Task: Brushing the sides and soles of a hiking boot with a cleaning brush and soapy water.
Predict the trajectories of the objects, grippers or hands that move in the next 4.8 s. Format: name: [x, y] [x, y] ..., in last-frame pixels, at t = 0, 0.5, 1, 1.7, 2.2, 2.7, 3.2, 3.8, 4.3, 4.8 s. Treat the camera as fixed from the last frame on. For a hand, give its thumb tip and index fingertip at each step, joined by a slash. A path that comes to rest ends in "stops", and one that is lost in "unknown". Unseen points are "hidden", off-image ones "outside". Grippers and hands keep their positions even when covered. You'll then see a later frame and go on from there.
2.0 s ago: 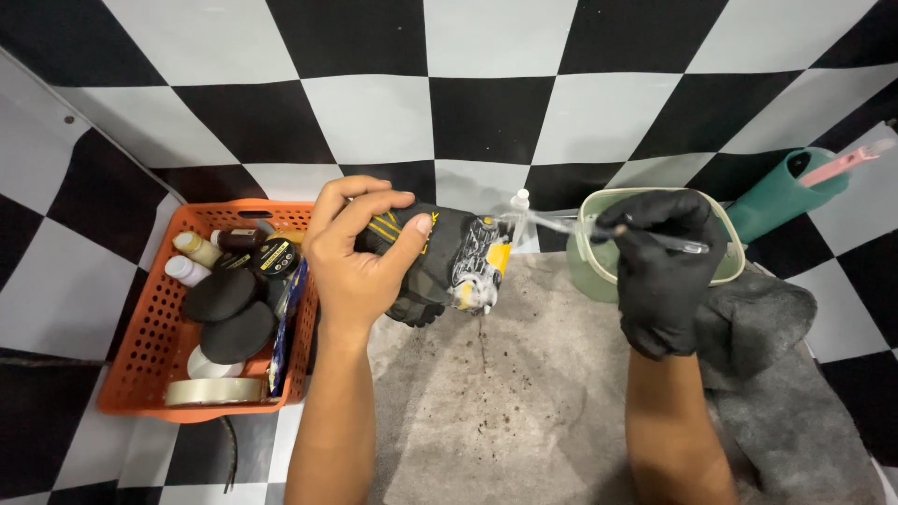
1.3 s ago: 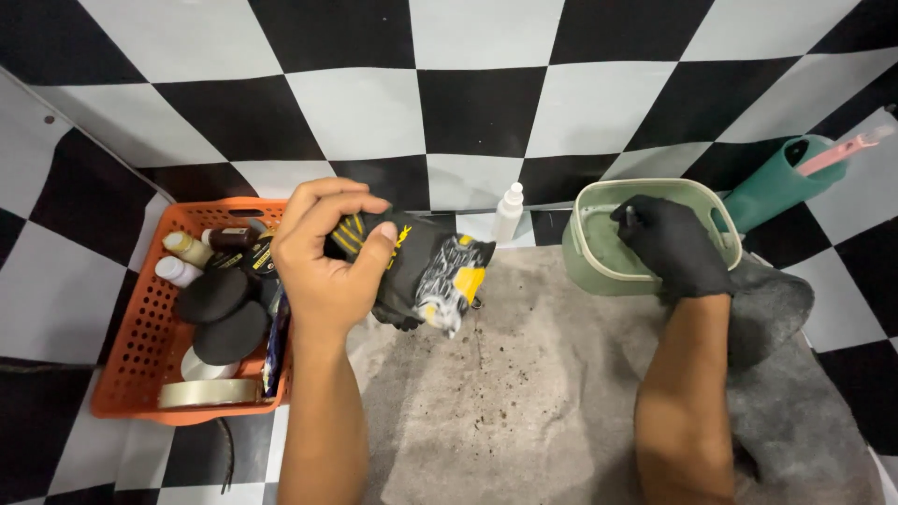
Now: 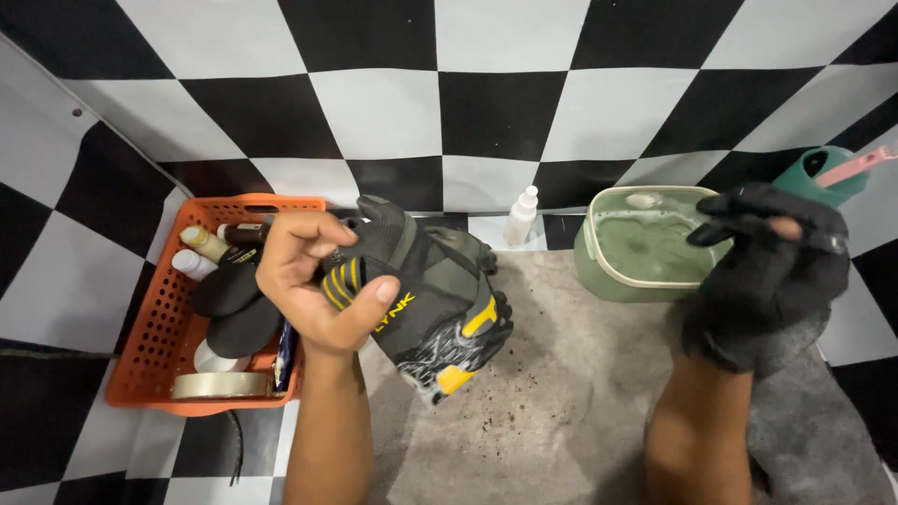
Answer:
grey and yellow hiking boot: [421, 297] [417, 268] [419, 270] [423, 265] [425, 268] [425, 276] [426, 279] [422, 283] [417, 288] [416, 280]
clear-handled toothbrush: [716, 217] [530, 341] [470, 376] [476, 350] [452, 380] [457, 359] [477, 355] [463, 376] [508, 321] [552, 282]
left hand: [387, 277]/[346, 244] [420, 255]/[362, 241] [397, 239]/[360, 232] [399, 226]/[364, 230] [403, 229]/[368, 233] [397, 216]/[362, 230] [389, 217]/[362, 230] [383, 217]/[356, 229] [377, 216]/[351, 231] [362, 213]/[338, 231]
right hand: [792, 221]/[743, 214] [523, 441]/[533, 419] [449, 466]/[465, 459] [426, 500]/[469, 439] [427, 474]/[448, 465] [425, 476]/[453, 440] [431, 459]/[463, 422] [476, 457]/[489, 460] [537, 394]/[490, 389] [612, 339]/[584, 342]

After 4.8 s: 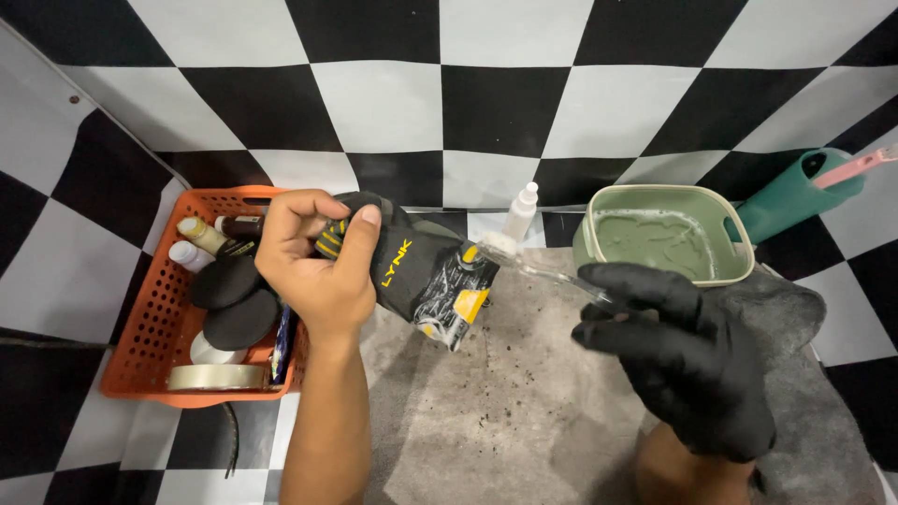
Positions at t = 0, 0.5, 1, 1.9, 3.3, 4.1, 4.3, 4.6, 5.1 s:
grey and yellow hiking boot: [418, 274] [419, 272] [425, 267] [426, 285] [424, 321] [447, 335] [450, 344] [452, 349] [419, 355]
clear-handled toothbrush: [554, 276] [546, 274] [506, 338] [646, 227] [668, 281] [589, 396] [580, 408] [602, 412] [607, 413]
left hand: [365, 205]/[341, 222] [372, 219]/[346, 230] [381, 223]/[355, 234] [384, 248]/[357, 251] [411, 320]/[402, 334] [454, 404]/[439, 400] [454, 444]/[438, 422] [484, 438]/[438, 410] [407, 406]/[367, 428]
right hand: [613, 334]/[585, 336] [574, 313]/[559, 285] [552, 340]/[529, 315] [657, 243]/[658, 227] [693, 305]/[679, 298] [617, 410]/[592, 411] [615, 424]/[592, 425] [629, 432]/[601, 424] [634, 437]/[614, 420]

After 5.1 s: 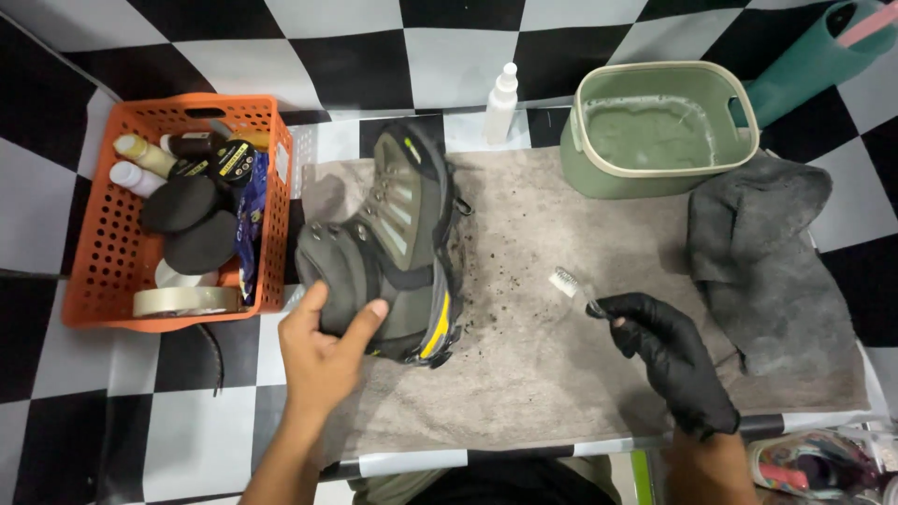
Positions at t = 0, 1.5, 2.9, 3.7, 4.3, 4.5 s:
grey and yellow hiking boot: [390, 252] [477, 244] stops
clear-handled toothbrush: [589, 302] [547, 303] [554, 313] [565, 267] [550, 291] [584, 250]
left hand: [382, 303]/[341, 327] [437, 280]/[435, 259] [445, 279]/[438, 254] [446, 279]/[440, 256] stops
right hand: [616, 321]/[597, 308] [568, 333]/[551, 303] [568, 331]/[555, 307] [583, 288]/[573, 265] [570, 296]/[568, 275] [586, 281]/[583, 257]

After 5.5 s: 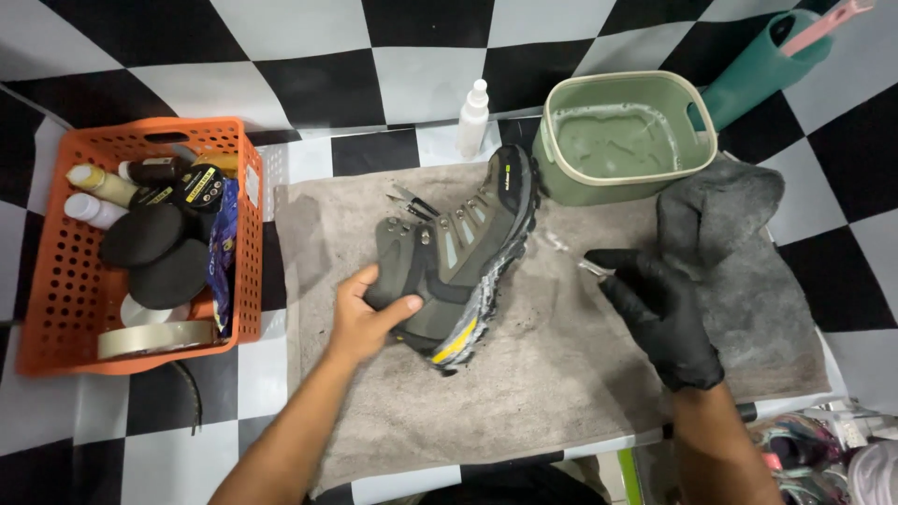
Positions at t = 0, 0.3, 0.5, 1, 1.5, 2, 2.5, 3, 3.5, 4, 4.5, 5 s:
grey and yellow hiking boot: [452, 264] [365, 276] [330, 265] [345, 261] [388, 240] [384, 237] [388, 247] [414, 264] stops
clear-handled toothbrush: [586, 264] [565, 254] [470, 204] [487, 170] [561, 142] [623, 160] [625, 180] [511, 260] [502, 263] [507, 285] [498, 304] [514, 283]
black tweezers: [414, 205] [414, 205] [414, 205] [484, 203] [506, 169] stops
left hand: [426, 297]/[410, 279] [309, 338]/[263, 313] [270, 352]/[236, 348] [303, 334]/[279, 321] [373, 291]/[357, 294] [362, 280]/[355, 269] [357, 290]/[352, 281] [377, 297]/[367, 290] [371, 300]/[365, 294] [372, 300]/[365, 296] [369, 300]/[363, 292] [371, 299]/[367, 284]
right hand: [592, 276]/[597, 256] [558, 283]/[562, 265] [468, 253]/[483, 239] [479, 217]/[492, 183] [554, 176]/[581, 176] [634, 157]/[632, 153] [651, 193]/[638, 183] [535, 280]/[526, 260] [520, 299]/[521, 300] [523, 299]/[522, 294] [528, 313]/[520, 299] [527, 305]/[513, 281]

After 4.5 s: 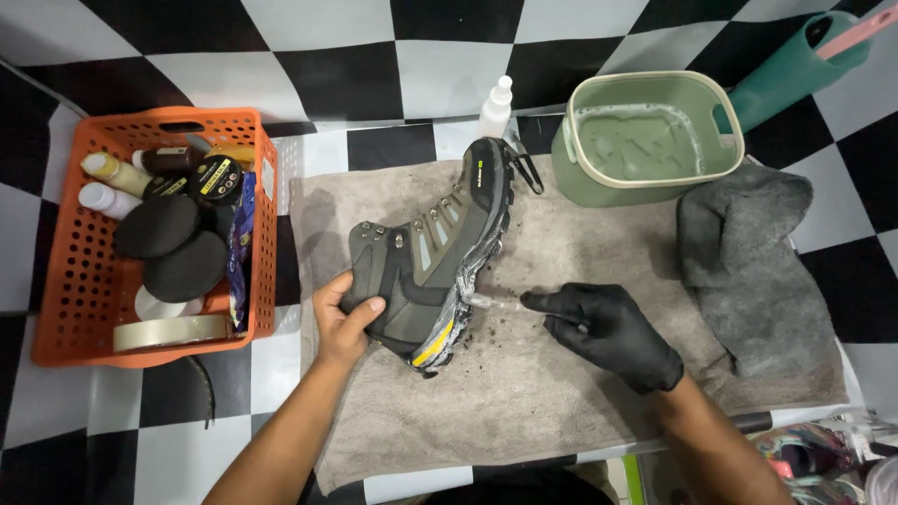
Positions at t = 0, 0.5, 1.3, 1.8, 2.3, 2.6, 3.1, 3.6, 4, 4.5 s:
clear-handled toothbrush: [516, 306] [533, 285] [566, 256] [660, 153] [618, 195] [553, 234] [537, 254] [555, 237] [540, 259] [567, 227]
right hand: [547, 316]/[539, 302] [545, 307]/[532, 283] [579, 275]/[580, 252] [679, 154]/[684, 160] [657, 212]/[642, 207] [563, 255]/[548, 228] [564, 264]/[555, 236] [562, 257]/[549, 231] [563, 263]/[548, 239] [573, 256]/[562, 225]

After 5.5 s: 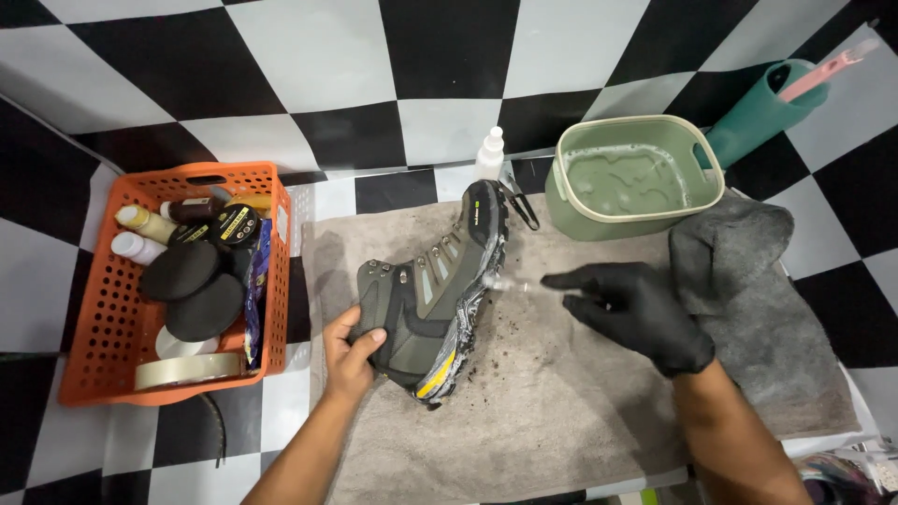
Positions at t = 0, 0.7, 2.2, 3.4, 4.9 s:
clear-handled toothbrush: [540, 288] [528, 304] [545, 275] [517, 356] [525, 356]
right hand: [560, 292]/[547, 265] [549, 310]/[537, 283] [551, 304]/[548, 282] [527, 366]/[515, 345] [538, 374]/[525, 351]

